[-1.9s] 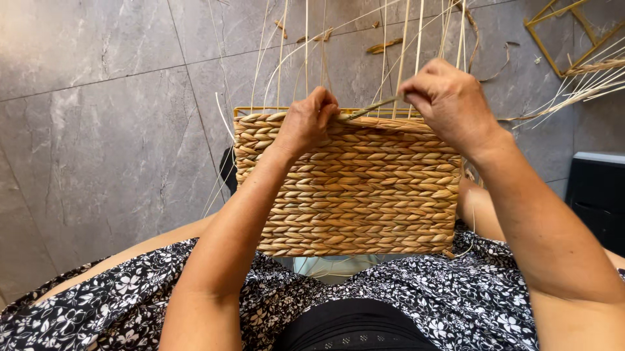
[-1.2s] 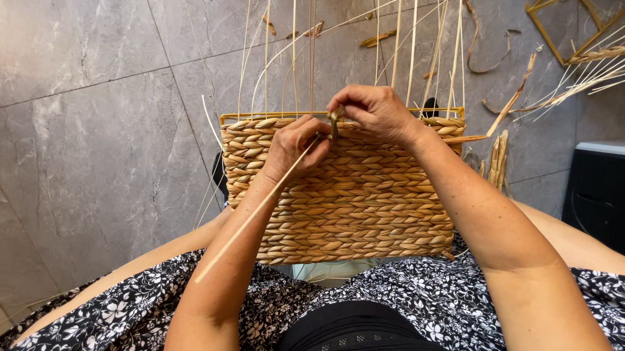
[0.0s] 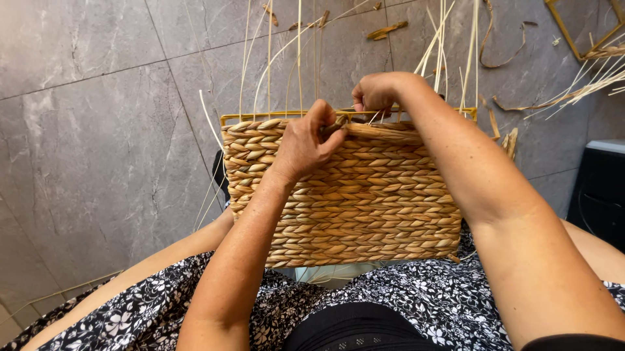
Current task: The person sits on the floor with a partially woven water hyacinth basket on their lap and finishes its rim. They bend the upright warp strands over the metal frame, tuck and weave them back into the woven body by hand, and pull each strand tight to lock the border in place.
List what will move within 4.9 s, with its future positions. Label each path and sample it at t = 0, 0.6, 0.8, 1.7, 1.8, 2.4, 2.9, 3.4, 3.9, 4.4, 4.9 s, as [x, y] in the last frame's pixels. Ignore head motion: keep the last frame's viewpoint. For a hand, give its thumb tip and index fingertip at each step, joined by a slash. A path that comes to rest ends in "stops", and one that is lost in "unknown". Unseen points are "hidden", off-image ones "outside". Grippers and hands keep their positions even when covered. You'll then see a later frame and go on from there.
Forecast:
woven water hyacinth basket: [345, 192] [345, 192] [346, 191] [346, 192] [344, 191] [355, 194] [349, 199] [336, 216] [340, 225] [337, 223] [337, 220]
thick tan water hyacinth strand: [387, 133] [393, 129] [394, 130] [409, 130] [410, 130] [424, 137] [428, 153] [460, 229] [460, 229] [460, 229] [414, 204]
short greenish-brown water hyacinth strand: [344, 118] [345, 115] hidden hidden hidden hidden [368, 119] [450, 180] [450, 180] [450, 180] hidden
left hand: [343, 130]/[329, 121] [342, 121]/[335, 113] [344, 121]/[338, 113] [357, 109]/[358, 106] [363, 107]/[362, 103] [365, 108]/[362, 105] [345, 119]/[349, 110] [378, 176]/[393, 144] [345, 176]/[359, 159] [306, 155]/[313, 142] [275, 150]/[282, 149]
right hand: [367, 112]/[365, 114] [358, 120]/[354, 121] [358, 121]/[351, 123] [382, 119]/[377, 124] [388, 118]/[379, 121] [428, 54]/[412, 50] [489, 120]/[495, 111] [471, 154]/[478, 145] [386, 131]/[387, 126] [386, 111]/[385, 113] [315, 167]/[311, 150]

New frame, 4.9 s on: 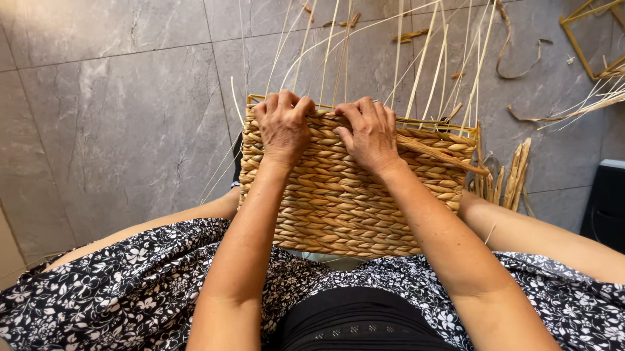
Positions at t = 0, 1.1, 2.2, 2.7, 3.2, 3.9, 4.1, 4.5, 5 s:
thick tan water hyacinth strand: [430, 152] [401, 140] [452, 82] [458, 72] [452, 86] [420, 123] [415, 119] [413, 115] [420, 128]
short greenish-brown water hyacinth strand: hidden hidden [382, 136] [388, 129] [399, 129] [415, 134] [413, 134] [415, 111] [418, 81]
left hand: [304, 111]/[311, 109] [355, 131]/[364, 117] [366, 118]/[369, 111] [364, 111]/[368, 106] [375, 106]/[374, 105] [386, 102]/[387, 102] [383, 99]/[383, 102] [393, 113]/[392, 110] [388, 110]/[386, 107]
right hand: [338, 130]/[337, 113] [393, 140]/[400, 130] [390, 157]/[396, 153] [388, 112]/[389, 116] [422, 100]/[412, 100] [419, 132]/[435, 131] [418, 140]/[416, 122] [425, 120]/[416, 114] [413, 95]/[411, 96]

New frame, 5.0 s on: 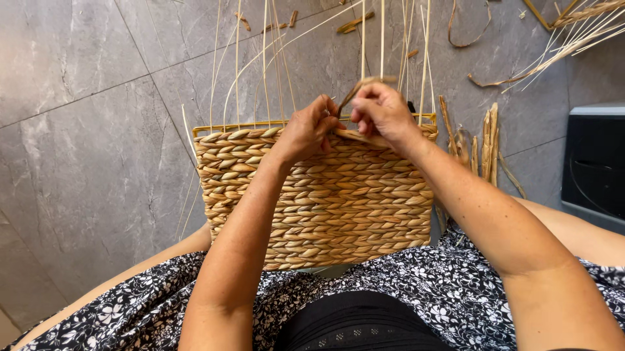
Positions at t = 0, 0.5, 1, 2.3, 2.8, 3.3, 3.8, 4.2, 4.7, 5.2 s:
thick tan water hyacinth strand: [366, 139] [389, 151] [395, 147] [399, 151] [380, 148] [358, 143] [370, 137] [397, 67] [407, 70] [405, 79]
short greenish-brown water hyacinth strand: [353, 92] [360, 125] [364, 127] hidden hidden hidden hidden hidden hidden hidden
long brown water hyacinth strand: hidden hidden hidden [503, 98] [439, 136] [443, 138] [399, 136] [366, 134] [392, 142] [401, 149]
left hand: [336, 120]/[333, 118] [348, 124]/[349, 118] [339, 109]/[338, 94] [346, 122]/[345, 114] [339, 133]/[337, 128] [340, 130]/[335, 125] [350, 129]/[352, 118] [353, 117]/[347, 114] [350, 115]/[347, 116] [358, 117]/[352, 116]
right hand: [357, 101]/[357, 102] [369, 124]/[376, 119] [381, 128]/[395, 129] [468, 57]/[464, 54] [357, 123]/[356, 119] [347, 126]/[354, 123] [379, 144]/[386, 135] [373, 114]/[367, 106] [412, 89]/[404, 92] [425, 75]/[451, 12]

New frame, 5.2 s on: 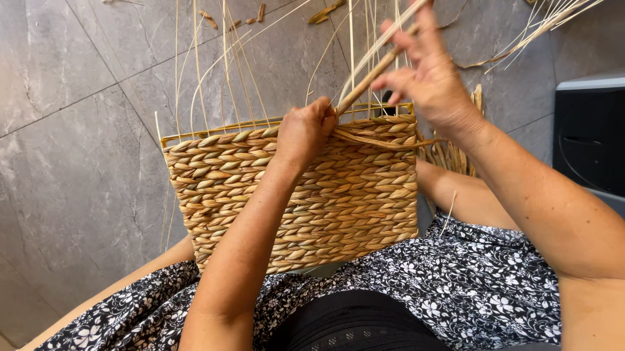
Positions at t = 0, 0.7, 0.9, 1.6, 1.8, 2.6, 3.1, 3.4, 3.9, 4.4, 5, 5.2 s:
thick tan water hyacinth strand: [376, 71] [360, 123] [359, 122] [363, 124] [361, 120] [394, 119] [403, 126] [390, 130] [399, 128] [386, 126] [369, 123] [371, 122]
long brown water hyacinth strand: [383, 143] [375, 141] [371, 140] [359, 117] [437, 57] [414, 66] [413, 60] [407, 83] [402, 114] [383, 116] [362, 118] [365, 114]
left hand: [333, 114]/[328, 113] [333, 105]/[334, 105] [321, 105]/[310, 97] [345, 120]/[344, 114] [348, 108]/[338, 106] [341, 110]/[338, 108] [353, 109]/[347, 108] [351, 110]/[345, 108] [351, 112]/[346, 111] [359, 114]/[357, 104] [340, 100]/[336, 92] [345, 108]/[338, 98]
right hand: [394, 67]/outside [370, 126]/[390, 123] [374, 127]/[392, 115] [371, 113]/[374, 108] [370, 108]/[369, 93] [431, 62]/[421, 70] [443, 60]/[407, 31] [447, 116]/[403, 82] [510, 35]/[508, 13] [374, 123]/[370, 102] [376, 120]/[378, 113] [385, 117]/[385, 110]

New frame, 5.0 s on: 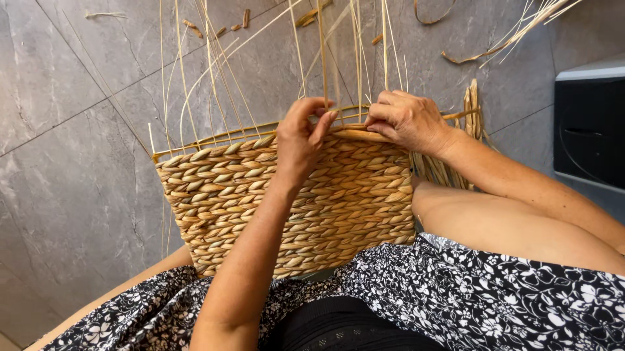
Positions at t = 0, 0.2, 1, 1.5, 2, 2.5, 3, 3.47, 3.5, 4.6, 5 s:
woven water hyacinth basket: [292, 207] [291, 205] [298, 200] [294, 200] [293, 200] [294, 200] [296, 199] [296, 199] [296, 198] [301, 197] [295, 197]
thick tan water hyacinth strand: [363, 136] [366, 133] [380, 81] [369, 72] [381, 106] [386, 123] [370, 123] [391, 116] [391, 116] [388, 126] [395, 129]
long brown water hyacinth strand: [357, 127] [360, 122] [369, 123] [386, 128] [389, 133] [386, 136] [370, 134] [368, 139] [369, 138] [399, 72] [416, 55]
left hand: [334, 114]/[330, 106] [339, 121]/[331, 112] [348, 117]/[343, 113] [347, 114]/[345, 114] [355, 117]/[349, 117] [362, 115]/[358, 113] [348, 117]/[338, 109] [358, 116]/[351, 115] [358, 116]/[351, 116] [365, 122]/[368, 112] [363, 111]/[359, 112]
right hand: [371, 129]/[373, 123] [379, 127]/[379, 120] [373, 112]/[365, 105] [418, 63]/[408, 69] [407, 105]/[392, 93] [405, 122]/[417, 124] [389, 140]/[393, 130] [381, 147]/[383, 133] [381, 146]/[382, 133] [379, 91]/[376, 83] [446, 70]/[438, 81]

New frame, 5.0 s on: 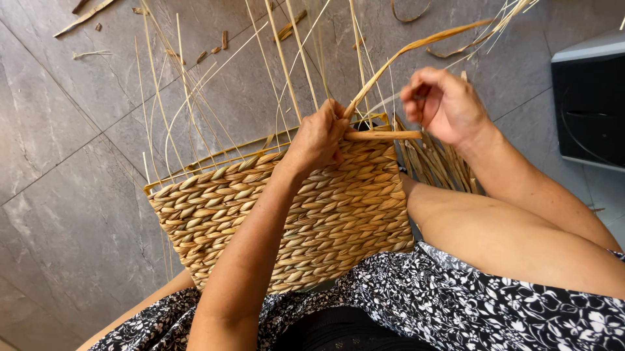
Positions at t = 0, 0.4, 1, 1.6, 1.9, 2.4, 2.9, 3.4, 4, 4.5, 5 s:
thick tan water hyacinth strand: [383, 136] [382, 142] [382, 139] [386, 140] [391, 84] [415, 82] [393, 123] [389, 127] [388, 123] [397, 138] [406, 152]
long brown water hyacinth strand: [395, 57] [375, 125] [376, 129] [385, 129] [386, 130] [402, 144] [399, 147] [395, 146] [383, 144] [437, 88] [411, 129]
left hand: [348, 120]/[344, 121] [357, 127]/[352, 123] [346, 115]/[345, 110] [363, 132]/[359, 127] [364, 121]/[355, 120] [365, 122]/[362, 120] [368, 120]/[362, 119] [369, 117]/[373, 115] [366, 123]/[358, 118] [375, 132]/[372, 127] [373, 146]/[378, 137]
right hand: [428, 69]/[421, 81] [390, 128]/[382, 108] [395, 130]/[403, 130] [406, 140]/[406, 134] [400, 125]/[399, 114] [393, 85]/[389, 84] [405, 115]/[396, 103] [402, 128]/[404, 135] [408, 152]/[406, 145] [488, 59]/[489, 50] [393, 116]/[385, 112]

